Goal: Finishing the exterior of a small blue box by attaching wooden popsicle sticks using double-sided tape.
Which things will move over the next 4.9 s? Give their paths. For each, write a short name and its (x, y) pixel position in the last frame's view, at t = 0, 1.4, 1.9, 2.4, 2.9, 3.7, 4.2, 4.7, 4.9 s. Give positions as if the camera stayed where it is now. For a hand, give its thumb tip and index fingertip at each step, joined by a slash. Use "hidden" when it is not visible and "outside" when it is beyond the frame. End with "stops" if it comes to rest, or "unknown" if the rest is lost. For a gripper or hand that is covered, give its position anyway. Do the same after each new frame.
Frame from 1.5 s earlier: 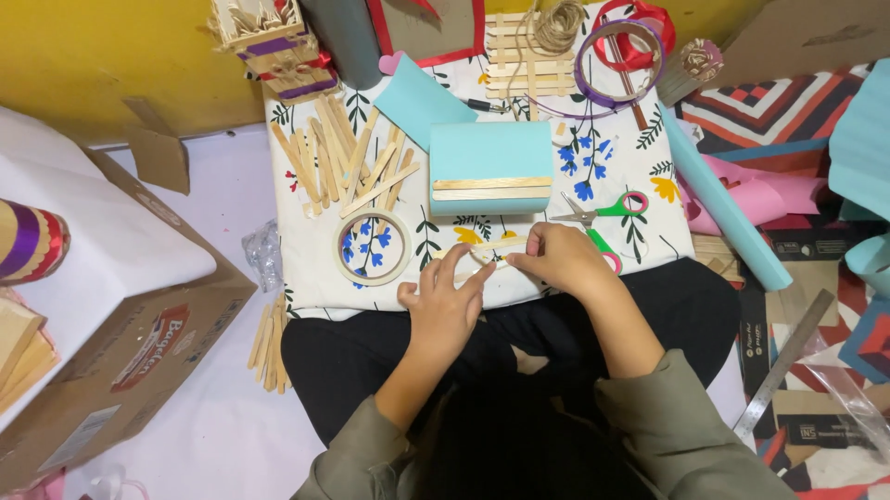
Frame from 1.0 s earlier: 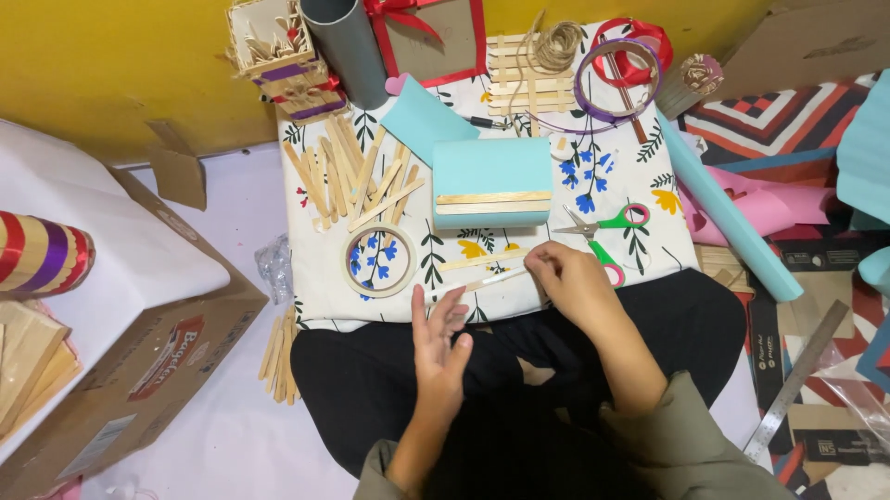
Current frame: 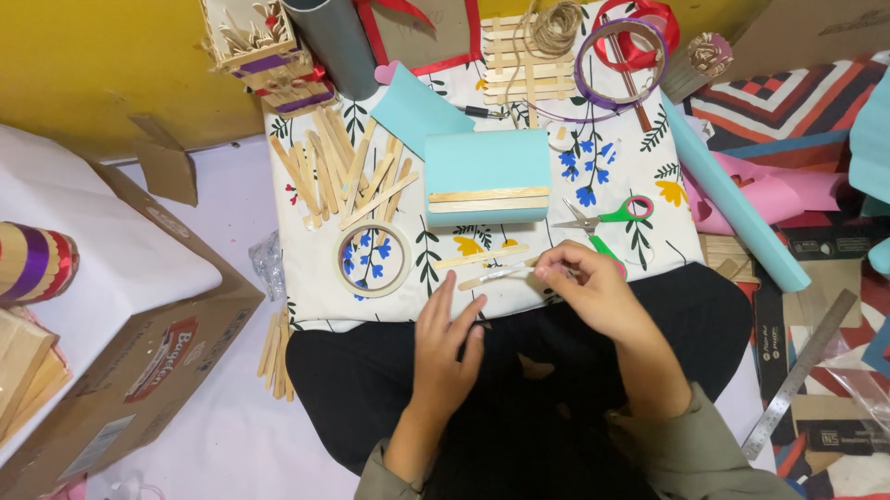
pale wooden popsicle stick: (480, 257) (480, 257) (480, 257) (474, 261) (480, 257) (488, 283) (508, 330) (506, 335) (504, 318)
left hand: (481, 331)/(485, 299) (436, 289)/(461, 267) (437, 289)/(461, 266) (434, 294)/(462, 264) (432, 295)/(459, 257) (472, 284)/(467, 287) (486, 328)/(494, 329) (478, 336)/(498, 332) (471, 322)/(471, 306)
right hand: (540, 275)/(537, 273) (503, 264)/(501, 267) (506, 260)/(507, 263) (504, 257)/(510, 262) (513, 251)/(523, 243) (506, 286)/(512, 278) (531, 329)/(509, 326) (532, 332)/(512, 333) (537, 327)/(514, 323)

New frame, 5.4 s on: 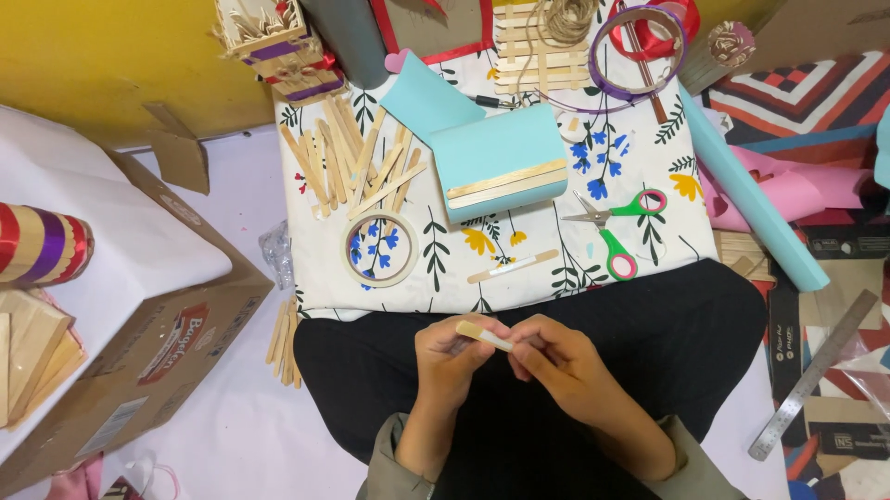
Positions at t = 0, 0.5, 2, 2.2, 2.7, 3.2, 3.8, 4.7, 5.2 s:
pale wooden popsicle stick: (494, 339) (499, 343) (497, 341) (491, 342) (435, 303) (498, 291) (511, 158) (505, 167) (505, 166)
white tape backing strip: (495, 340) (505, 341) (499, 345) (495, 346) (534, 337) hidden hidden hidden hidden
left hand: (495, 345)/(499, 330) (508, 364)/(500, 349) (503, 360)/(494, 345) (493, 354)/(489, 341) (414, 301)/(416, 283) (465, 287)/(469, 281) (436, 176)/(434, 170) (447, 183)/(441, 174) (447, 182)/(441, 175)
right hand: (518, 352)/(504, 347) (509, 358)/(542, 359) (506, 355)/(530, 362) (503, 364)/(530, 365) (564, 346)/(570, 341) (547, 295)/(547, 295) (576, 146)/(575, 141) (563, 156)/(565, 153) (569, 156)/(570, 152)

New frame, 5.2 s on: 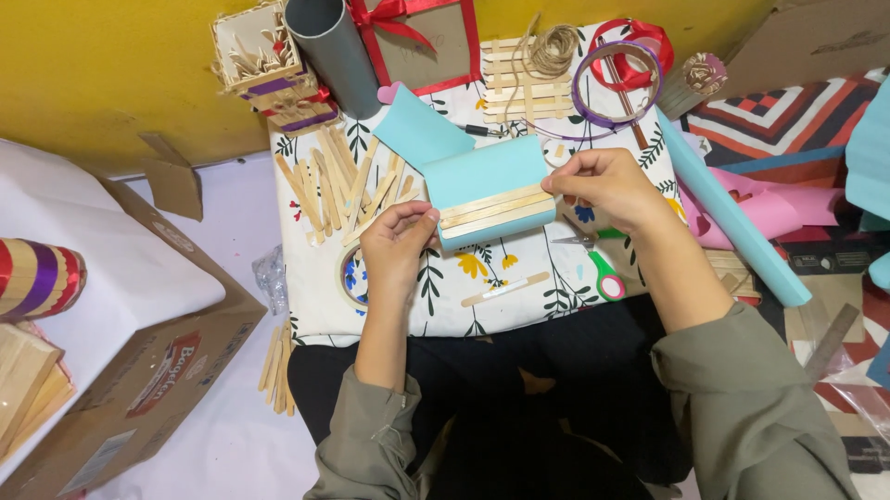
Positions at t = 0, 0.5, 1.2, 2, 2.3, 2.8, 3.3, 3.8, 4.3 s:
tan wooden popsicle stick: (505, 289) (505, 289) (505, 289) (505, 289) (505, 289) (505, 289) (503, 291) (490, 327) (495, 355)
white tape backing strip: (505, 289) (505, 289) (505, 289) (505, 289) (505, 289) (505, 289) (503, 291) (490, 327) (495, 354)
left hand: (436, 214)/(430, 208) (435, 214)/(429, 207) (459, 207)/(443, 192) (480, 206)/(443, 185) (479, 207)/(439, 185) (472, 206)/(438, 182) (466, 206)/(428, 182) (506, 326)/(510, 331) (492, 356)/(493, 335)
right hand: (551, 189)/(552, 185) (548, 188)/(551, 186) (546, 188)/(553, 184) (546, 187)/(548, 179) (544, 187)/(547, 180) (526, 183)/(551, 168) (522, 285)/(522, 277) (512, 348)/(509, 337) (533, 366)/(543, 345)

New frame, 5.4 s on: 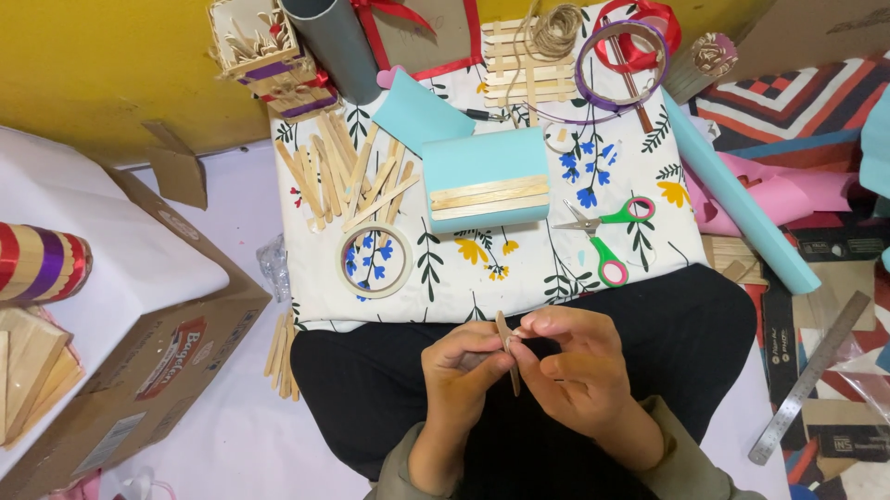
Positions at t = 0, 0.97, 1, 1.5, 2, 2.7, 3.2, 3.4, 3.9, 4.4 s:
tan wooden popsicle stick: (508, 353) (511, 352) (509, 349) (501, 346) (454, 316) (491, 341) (479, 315) (493, 276) (503, 180) (495, 180)
white tape backing strip: (509, 342) (511, 344) (509, 348) (504, 338) (545, 456) (505, 390) (482, 351) (473, 337) stops
left hand: (512, 364)/(501, 347) (508, 354)/(503, 340) (506, 352)/(503, 339) (503, 353)/(494, 338) (443, 313)/(443, 298) (484, 335)/(487, 316) (459, 310)/(458, 289) (478, 307)/(450, 269) (425, 179)/(423, 173) (438, 193)/(427, 181)
right hand: (517, 353)/(542, 369) (515, 354)/(534, 361) (516, 353)/(534, 362) (510, 343)/(525, 340) (539, 432)/(547, 434) (540, 290)/(536, 249) (517, 350)/(525, 338) (555, 294)/(556, 287) (567, 177)/(562, 172) (548, 177)/(551, 176)

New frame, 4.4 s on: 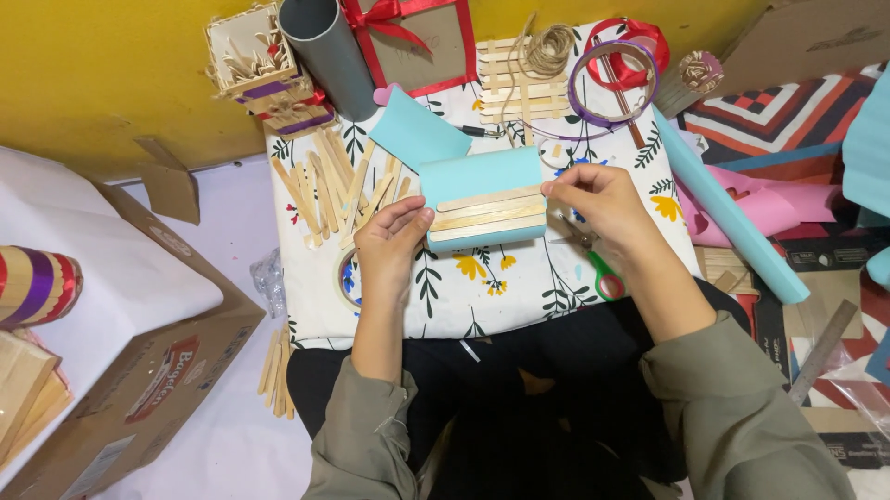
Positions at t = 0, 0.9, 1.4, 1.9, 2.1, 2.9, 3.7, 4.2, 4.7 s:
left hand: (433, 210)/(422, 198) (432, 211)/(422, 202) (434, 209)/(421, 205) (429, 192)/(442, 203) (431, 195)/(443, 203) (430, 197)/(440, 190) (435, 199)/(448, 204) (428, 202)/(439, 197) (434, 197)/(437, 189)

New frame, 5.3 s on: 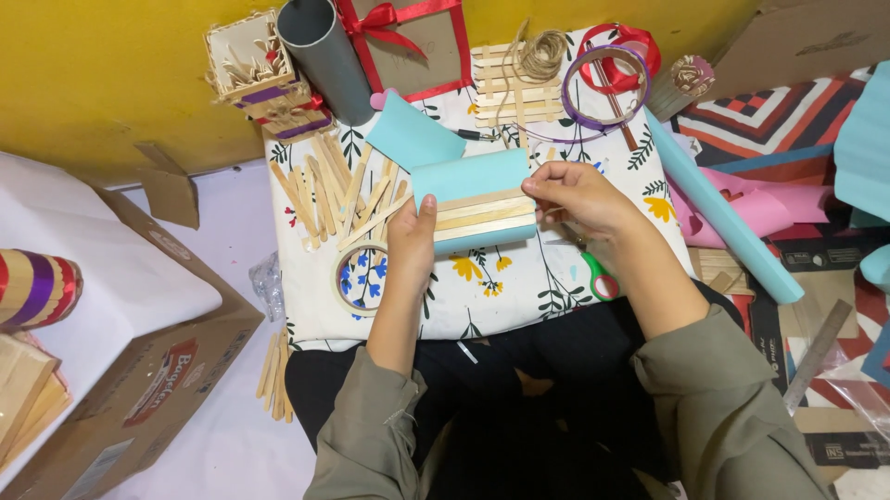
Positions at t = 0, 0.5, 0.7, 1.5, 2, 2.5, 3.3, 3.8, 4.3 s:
left hand: (427, 200)/(430, 191) (432, 194)/(438, 192) (434, 198)/(433, 196) (432, 198)/(434, 200) (428, 193)/(436, 200) (411, 188)/(437, 204) (426, 203)/(433, 209) (327, 257)/(336, 248) (445, 370)/(450, 367)
right hand: (527, 185)/(531, 193) (525, 184)/(533, 190) (522, 183)/(533, 189) (513, 187)/(531, 195) (513, 185)/(531, 192) (530, 167)/(534, 189) (531, 186)/(534, 186) (626, 188)/(618, 195) (456, 367)/(452, 346)

